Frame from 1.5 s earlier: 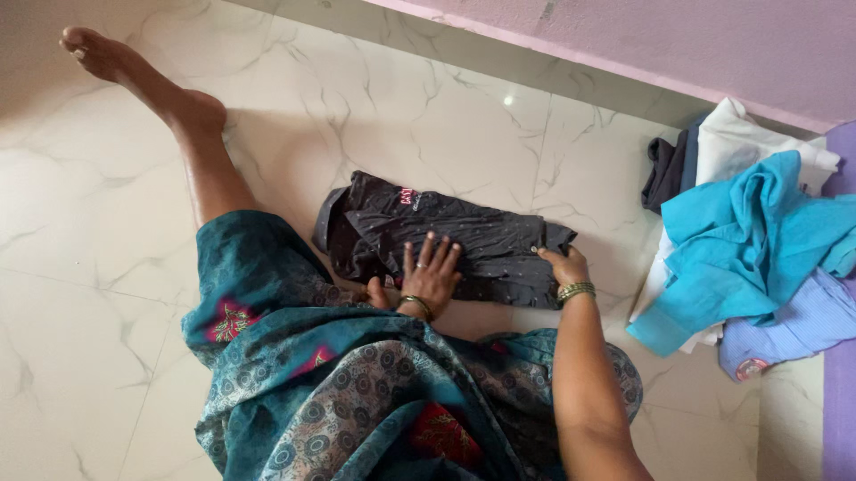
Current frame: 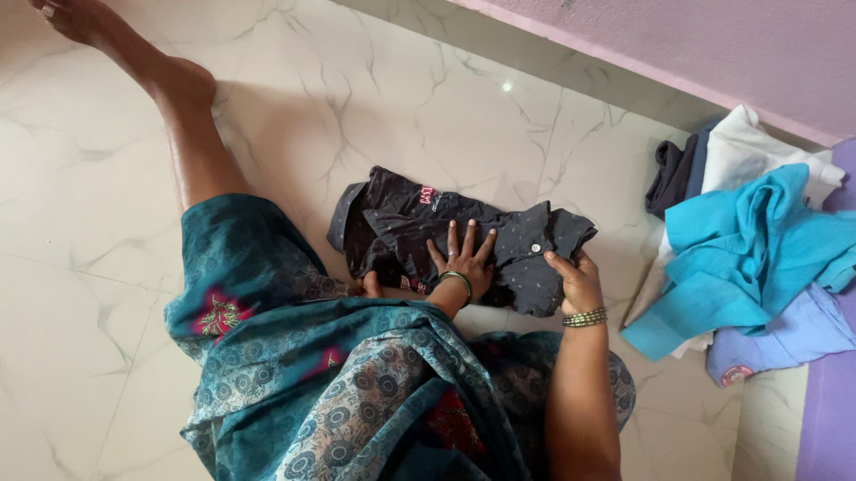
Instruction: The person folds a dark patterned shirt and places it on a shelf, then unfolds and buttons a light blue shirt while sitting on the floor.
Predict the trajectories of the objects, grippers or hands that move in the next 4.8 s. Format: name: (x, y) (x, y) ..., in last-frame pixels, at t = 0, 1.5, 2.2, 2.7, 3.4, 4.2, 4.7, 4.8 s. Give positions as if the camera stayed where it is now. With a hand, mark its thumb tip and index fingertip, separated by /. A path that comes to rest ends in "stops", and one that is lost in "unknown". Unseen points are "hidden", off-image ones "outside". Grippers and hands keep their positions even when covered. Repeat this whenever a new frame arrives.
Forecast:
dark patterned shirt: (457, 243) (414, 235) (416, 234) (423, 235) (452, 241) (422, 235) (418, 239) (416, 238)
left hand: (491, 269)/(493, 231) (403, 207)/(386, 211) (408, 209)/(423, 221) (454, 220)/(468, 232) (417, 162)/(428, 139) outside (159, 13)/outside (159, 23)/outside
right hand: (550, 256)/(553, 245) (467, 240)/(472, 226) (414, 271)/(432, 231) (458, 267)/(471, 228) (591, 259)/(560, 236) (463, 249)/(475, 221) (451, 243)/(465, 221) (489, 241)/(492, 223)

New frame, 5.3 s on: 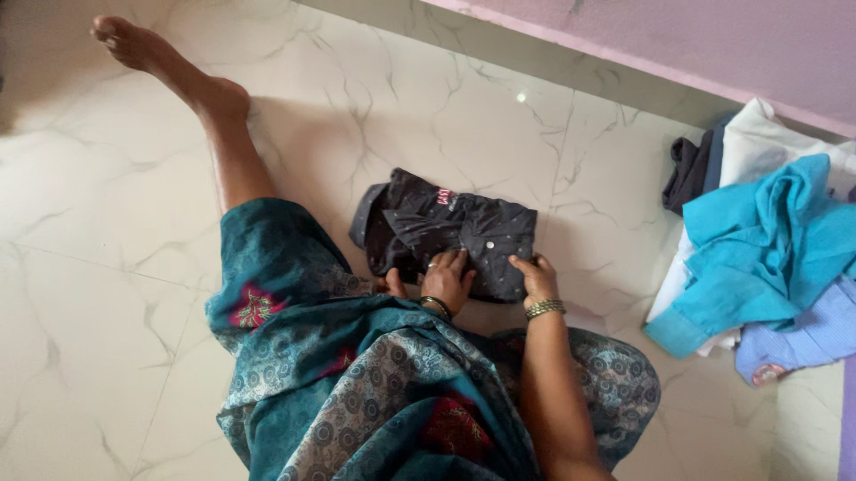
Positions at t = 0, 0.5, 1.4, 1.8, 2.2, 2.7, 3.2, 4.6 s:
dark patterned shirt: (447, 237) (479, 248) (462, 238) (457, 246) (453, 246) (455, 237) (476, 234) (480, 247)
left hand: (469, 277)/(461, 248) (485, 254)/(489, 250) (427, 239)/(417, 220) (413, 226)/(410, 219) (483, 256)/(484, 220) (484, 241)/(458, 197) (463, 270)/(445, 232) (439, 218)/(442, 212)
right hand: (511, 257)/(518, 249) (518, 255)/(542, 229) (446, 248)/(475, 211) (416, 271)/(422, 241) (419, 297)/(422, 272) (433, 304)/(430, 282) (494, 264)/(497, 270) (463, 255)/(493, 222)

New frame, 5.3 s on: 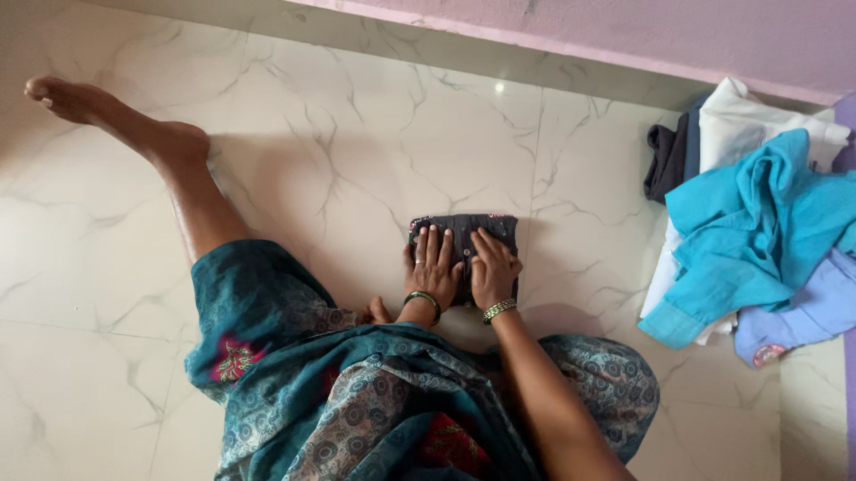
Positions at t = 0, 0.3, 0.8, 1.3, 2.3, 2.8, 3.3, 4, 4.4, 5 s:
dark patterned shirt: (463, 258) (465, 256) (462, 254) (458, 265) (470, 246) (457, 270) (457, 267) (458, 273) stops
left hand: (461, 264)/(447, 230) (462, 264)/(450, 229) (461, 260)/(445, 226) (438, 275)/(430, 245) (427, 251)/(422, 236) (407, 282)/(420, 274) (441, 297)/(445, 279) (458, 297)/(447, 265) (461, 316)/(448, 276) (460, 322)/(448, 276)
right hand: (472, 257)/(475, 231) (461, 244)/(478, 215) (462, 255)/(479, 222) (487, 272)/(502, 248) (509, 259)/(517, 247) (521, 276)/(507, 274) (473, 268)/(487, 241) (449, 282)/(469, 251) (537, 257)/(534, 251) (508, 261)/(513, 263)

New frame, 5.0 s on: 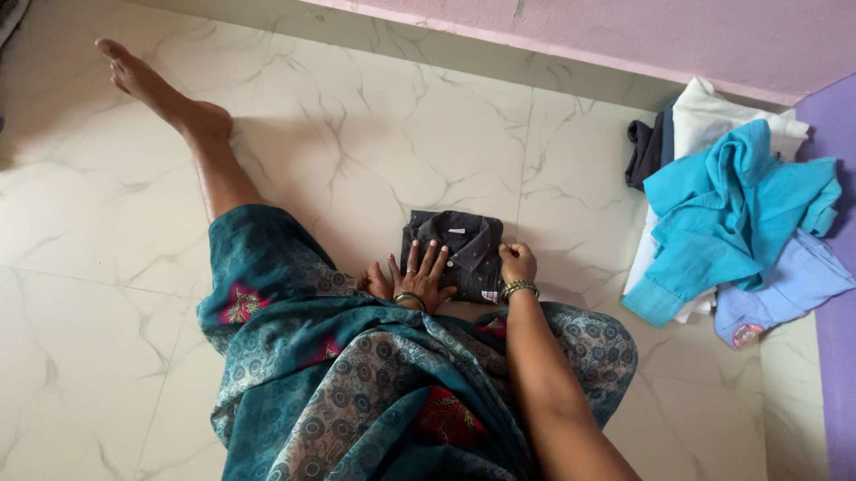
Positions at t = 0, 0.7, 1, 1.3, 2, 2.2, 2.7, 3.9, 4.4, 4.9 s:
left hand: (455, 293)/(445, 249) (453, 298)/(459, 260) (453, 300)/(453, 253) (442, 276)/(434, 240) (201, 70)/(137, 35) (194, 69)/(133, 34) (180, 73)/(118, 36) (162, 43)/(109, 27) (167, 41)/(113, 25) (425, 249)/(416, 221)
right hand: (502, 243)/(507, 246) (493, 229)/(498, 231) (498, 225)/(503, 225) (464, 243)/(464, 239) (440, 245)/(450, 244) (448, 238)/(454, 239) (467, 243)/(465, 238) (461, 281)/(450, 258) (453, 288)/(448, 262) (470, 271)/(462, 248)

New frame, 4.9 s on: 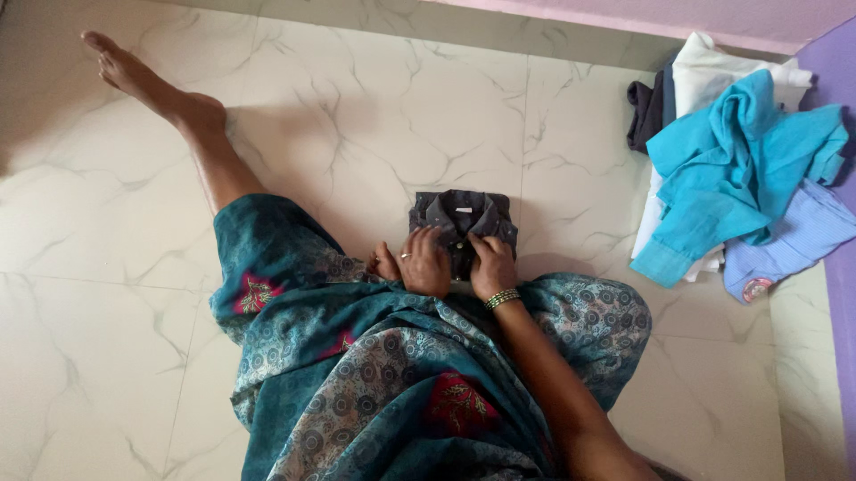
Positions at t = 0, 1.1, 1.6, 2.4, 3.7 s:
dark patterned shirt: (463, 235) (481, 242) (479, 250) (492, 225) outside
left hand: (433, 238)/(421, 210) (203, 40)/(138, 12) (188, 58)/(129, 43) (451, 228)/(439, 212) outside
right hand: (480, 256)/(470, 234) (504, 244)/(522, 242) (513, 244)/(522, 242) (552, 241)/(533, 219) outside

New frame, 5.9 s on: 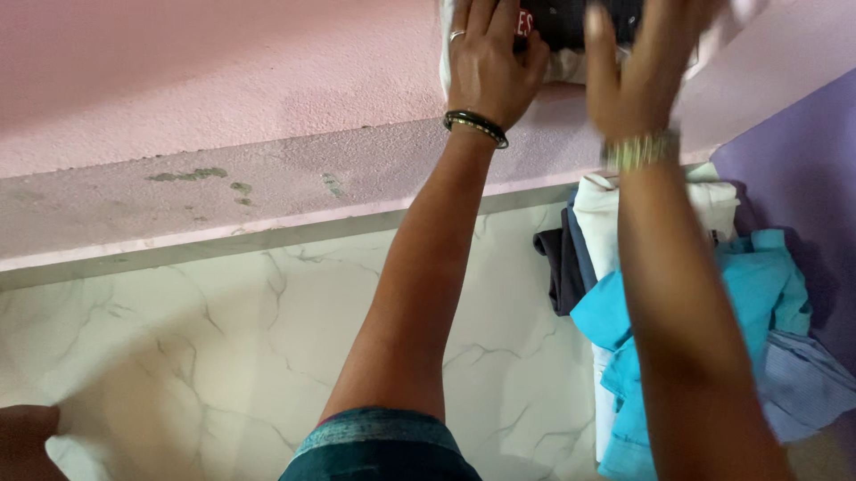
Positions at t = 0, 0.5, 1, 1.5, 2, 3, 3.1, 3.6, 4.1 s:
dark patterned shirt: (562, 20) (636, 11) (636, 11) hidden hidden hidden hidden hidden hidden
left hand: (529, 33)/outside (518, 208)/(488, 145) unknown
right hand: (596, 53)/outside (481, 452)/(495, 403) (472, 450)/(478, 415) (486, 442)/(494, 415) (486, 454)/(491, 433) (496, 439)/(496, 424) (526, 429)/(525, 418) (671, 363)/(702, 350) (640, 357)/(655, 324)

